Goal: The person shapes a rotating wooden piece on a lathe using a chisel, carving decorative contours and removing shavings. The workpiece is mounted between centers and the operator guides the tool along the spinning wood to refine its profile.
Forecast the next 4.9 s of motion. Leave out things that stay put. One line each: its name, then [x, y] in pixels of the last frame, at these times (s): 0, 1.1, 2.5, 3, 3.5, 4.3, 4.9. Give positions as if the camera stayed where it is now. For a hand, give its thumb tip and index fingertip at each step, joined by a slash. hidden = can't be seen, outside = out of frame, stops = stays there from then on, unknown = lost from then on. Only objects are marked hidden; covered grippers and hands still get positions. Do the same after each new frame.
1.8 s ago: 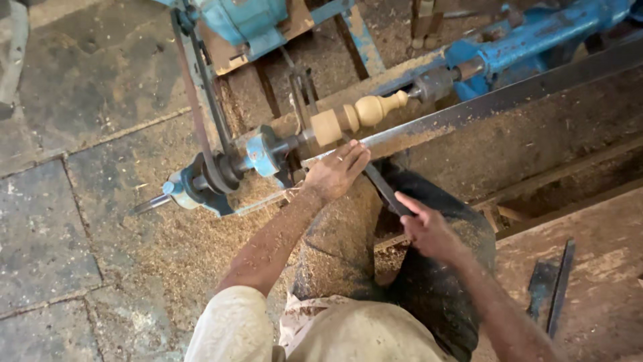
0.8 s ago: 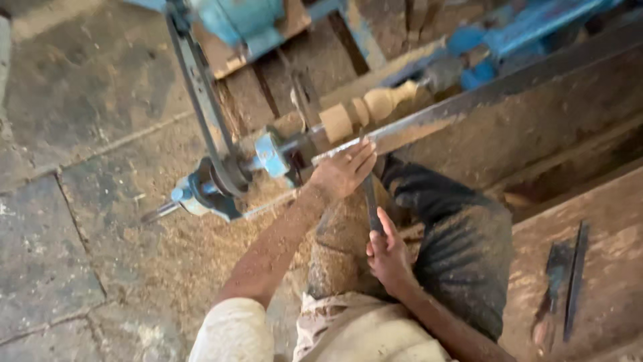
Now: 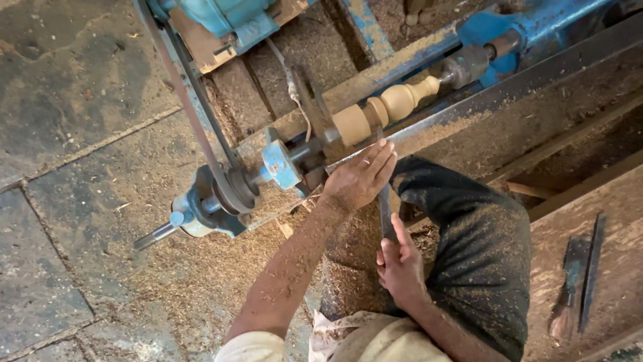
long narrow round-nosed steel chisel: [386, 209] [420, 210] [386, 217] [386, 213] [409, 215] [547, 284] [547, 284]
wide-bladed chisel with wooden handle: [570, 286] [570, 286] [570, 286] [570, 286] [570, 286] [592, 300] [430, 203]
left hand: [382, 177]/[392, 153] [376, 175]/[392, 150] [378, 175]/[387, 155] [377, 177]/[388, 152] [358, 174]/[367, 150] [494, 227]/[504, 215] [380, 192]/[395, 172]
right hand: [383, 244]/[393, 218] [425, 234]/[418, 203] [381, 242]/[388, 215] [380, 241]/[389, 213] [409, 237]/[406, 208] [518, 294]/[522, 274] [403, 244]/[407, 216]

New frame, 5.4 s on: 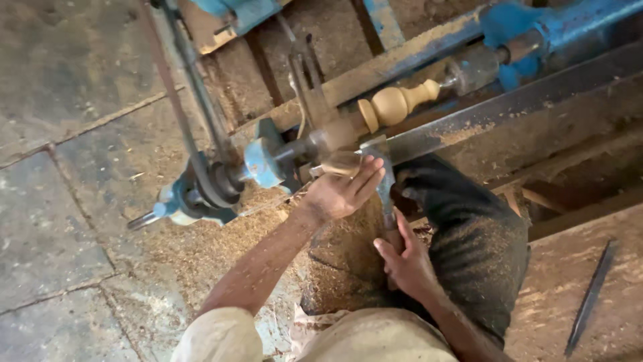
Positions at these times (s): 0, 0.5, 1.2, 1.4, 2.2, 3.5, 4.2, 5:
wide-bladed chisel with wooden handle: [388, 211] [395, 238] [405, 246] [397, 233] [394, 212] [423, 173] [407, 195] [378, 212]
left hand: [365, 188]/[377, 170] [366, 215]/[388, 193] [353, 220]/[365, 199] [361, 199]/[381, 178] [364, 191]/[378, 168] [366, 188]/[387, 161] [369, 187]/[381, 162] [364, 188]/[375, 160]
right hand: [377, 244]/[391, 209] [381, 242]/[390, 205] [389, 247]/[400, 210] [383, 243]/[397, 206] [385, 239]/[395, 201] [435, 211]/[425, 172] [410, 231]/[411, 191] [366, 241]/[387, 206]

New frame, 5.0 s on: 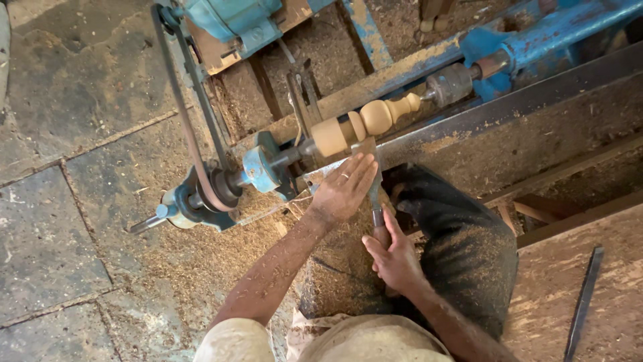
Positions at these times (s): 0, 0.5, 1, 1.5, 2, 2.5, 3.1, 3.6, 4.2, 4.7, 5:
wide-bladed chisel with wooden handle: [376, 209] [373, 212] [370, 208] [358, 212] [361, 208] [385, 207] [396, 198] [406, 190] [416, 180] [429, 180] [429, 178]
left hand: [362, 188]/[372, 162] [362, 193]/[378, 170] [361, 195]/[376, 174] [363, 187]/[371, 167] [368, 184]/[374, 165] [376, 185]/[380, 162] [377, 187]/[386, 160] [373, 188]/[389, 159] [372, 190]/[394, 158] [374, 193]/[403, 170] [372, 187]/[402, 160]
right hand: [365, 239]/[385, 206] [369, 237]/[372, 210] [353, 232]/[358, 227] [334, 224]/[341, 217] [337, 224]/[346, 218] [372, 231]/[374, 222] [397, 228]/[394, 212] [417, 220]/[411, 203] [434, 205]/[426, 185] [454, 198]/[456, 172] [452, 198]/[448, 169]

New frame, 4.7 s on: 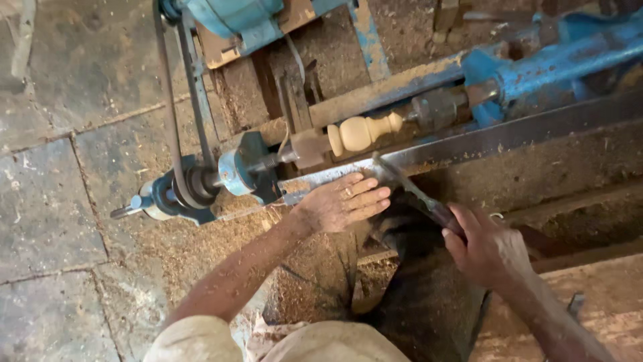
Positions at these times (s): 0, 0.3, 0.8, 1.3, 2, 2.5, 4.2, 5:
wide-bladed chisel with wooden handle: [427, 201] [426, 200] [422, 187] [423, 190] [411, 203] [392, 216] outside outside
flat steel skew chisel: [575, 306] [575, 306] [575, 306] [575, 306] [575, 306] [575, 306] [566, 334] [447, 195]
left hand: [359, 213]/[389, 196] [358, 207]/[390, 183] [358, 203]/[387, 176] [358, 199]/[386, 174] [357, 209]/[379, 173] [366, 202]/[371, 174] [446, 233]/[444, 199] [391, 200]/[426, 179]
right hand: [442, 231]/[448, 202] [441, 230]/[443, 196] [441, 214]/[441, 183] [438, 217]/[440, 185] [420, 231]/[430, 198] [393, 240]/[408, 213] [500, 353]/[504, 348] [434, 235]/[432, 232]

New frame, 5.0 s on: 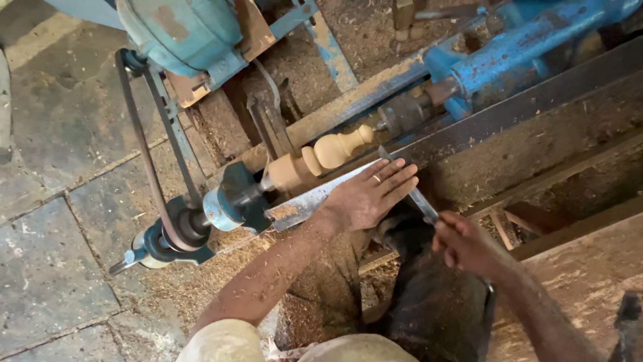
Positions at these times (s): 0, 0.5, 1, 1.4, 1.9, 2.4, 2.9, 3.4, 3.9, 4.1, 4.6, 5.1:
flat steel skew chisel: [420, 201] [433, 177] [437, 168] [439, 161] [448, 146] [455, 142] [451, 148] [418, 179] [384, 207] [375, 201] [375, 199] [382, 197]
left hand: [386, 203]/[414, 177] [390, 192]/[406, 162] [391, 196]/[407, 159] [390, 196]/[407, 158] [390, 196]/[406, 156] [390, 196]/[405, 156] [392, 192]/[404, 157] [395, 192]/[399, 164] [390, 194]/[394, 174] stops
right hand: [435, 228]/[433, 225] [440, 207]/[428, 185] [443, 199]/[432, 182] [443, 197]/[431, 179] [444, 192]/[429, 175] [444, 191]/[431, 176] [440, 196]/[428, 178] [430, 216]/[425, 188] [399, 229]/[397, 207] [396, 231]/[400, 206] [395, 232]/[399, 207] [402, 231]/[405, 202]

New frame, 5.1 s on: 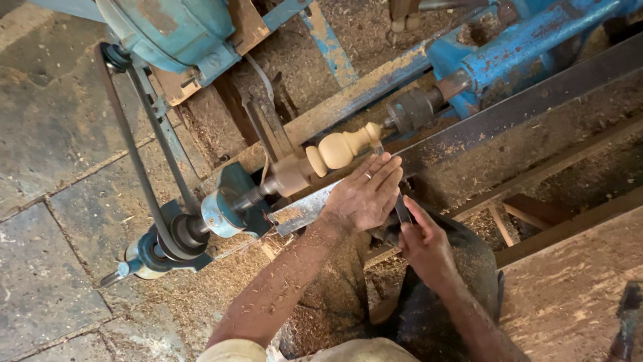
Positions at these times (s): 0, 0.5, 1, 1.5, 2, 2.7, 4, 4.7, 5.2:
long narrow round-nosed steel chisel: [499, 302] [499, 302] [499, 302] [499, 302] [499, 302] [499, 302] [400, 228] [394, 218] [395, 217]
flat steel skew chisel: [400, 206] [403, 205] [392, 214] [385, 210] [386, 211] [518, 303] [560, 319] stops
left hand: [396, 190]/[396, 167] [397, 193]/[398, 169] [387, 205]/[389, 181] [384, 197]/[384, 175] [384, 200]/[386, 176] [411, 214]/[415, 181] [367, 214]/[398, 187] [377, 194]/[392, 170] [375, 195]/[393, 169]
right hand: [405, 229]/[407, 198] [407, 226]/[408, 199] [394, 226]/[387, 205] [384, 225]/[387, 197] [387, 225]/[389, 197] [503, 321]/[518, 306] [411, 265]/[406, 247] [407, 263]/[410, 235] [410, 263]/[413, 234]

